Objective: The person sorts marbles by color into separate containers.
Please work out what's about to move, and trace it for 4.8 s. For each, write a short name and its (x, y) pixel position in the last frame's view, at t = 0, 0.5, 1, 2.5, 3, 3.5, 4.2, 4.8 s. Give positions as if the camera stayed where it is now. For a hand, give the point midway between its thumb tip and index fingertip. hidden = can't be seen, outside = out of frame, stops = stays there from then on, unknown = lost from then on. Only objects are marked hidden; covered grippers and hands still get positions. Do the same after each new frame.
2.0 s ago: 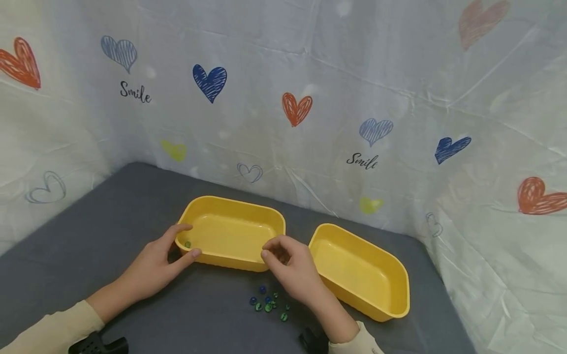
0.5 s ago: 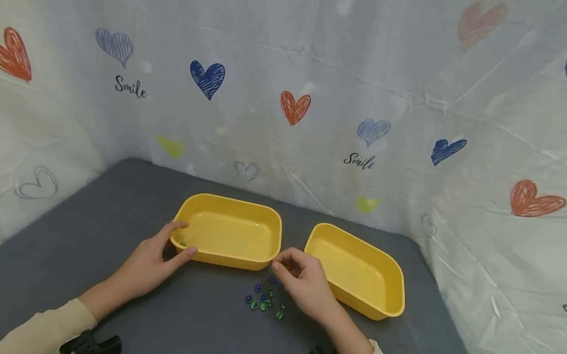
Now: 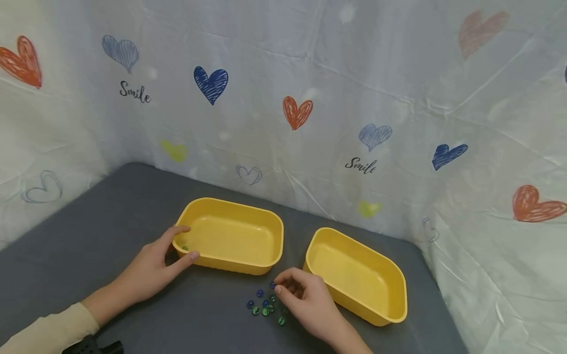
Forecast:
green glass marble: (285, 311) (285, 311) (285, 311) (284, 294) (285, 279) (275, 255) (261, 240) (187, 244)
right hand: (273, 287) (282, 304) (280, 312) (280, 297) (279, 281) (269, 257) (256, 241) (256, 241)

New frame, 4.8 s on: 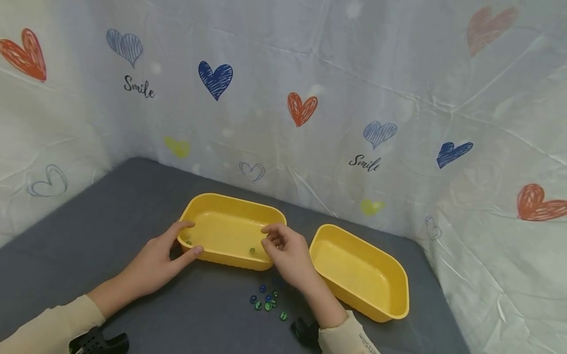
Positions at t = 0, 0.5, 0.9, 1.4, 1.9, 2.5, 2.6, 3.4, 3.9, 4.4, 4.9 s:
right hand: (260, 237) (260, 239) (260, 241) (263, 245) (261, 261) (273, 282) (276, 285) (286, 307) (282, 311) (277, 318) (278, 315)

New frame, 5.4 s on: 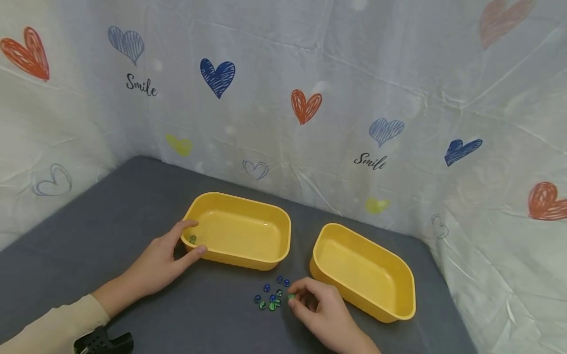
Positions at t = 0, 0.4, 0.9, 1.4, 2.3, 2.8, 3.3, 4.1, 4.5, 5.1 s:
green glass marble: (291, 297) (291, 280) (284, 257) (275, 241) (274, 232) (254, 237) (226, 244) stops
right hand: (286, 298) (285, 282) (277, 260) (268, 244) (266, 235) (265, 237) (265, 239) (268, 250) unknown

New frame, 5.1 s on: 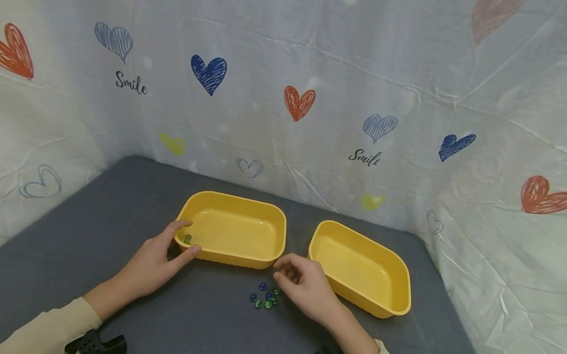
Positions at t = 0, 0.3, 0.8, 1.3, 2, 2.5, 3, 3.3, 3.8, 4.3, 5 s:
green glass marble: (276, 292) (276, 292) (276, 292) (272, 290) (271, 292) (271, 290) (271, 281) (264, 272) (265, 243) (263, 230) (251, 254)
right hand: (271, 273) (270, 279) (268, 286) (266, 293) (267, 296) (267, 294) (266, 284) (260, 274) (262, 245) (260, 233) (260, 234)

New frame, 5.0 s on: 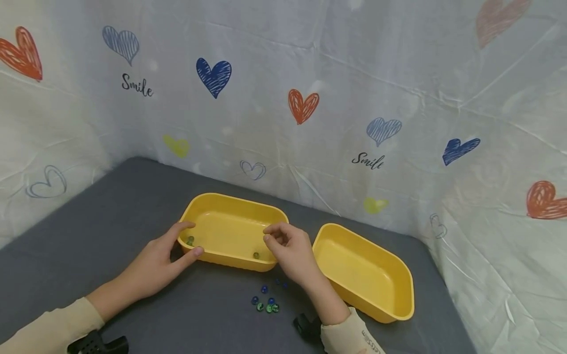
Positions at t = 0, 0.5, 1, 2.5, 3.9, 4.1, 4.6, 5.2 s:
right hand: (263, 235) (262, 236) (262, 238) (266, 256) (275, 292) (275, 296) (273, 301) (268, 310)

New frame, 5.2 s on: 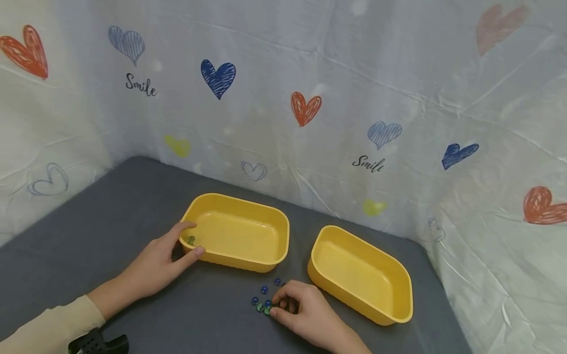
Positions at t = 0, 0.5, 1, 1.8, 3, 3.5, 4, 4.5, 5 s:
green glass marble: (273, 307) (274, 306) (276, 298) (270, 262) (266, 235) hidden hidden hidden hidden
right hand: (268, 310) (270, 309) (271, 302) (264, 267) (261, 237) (262, 237) (261, 238) (258, 245) (256, 257)

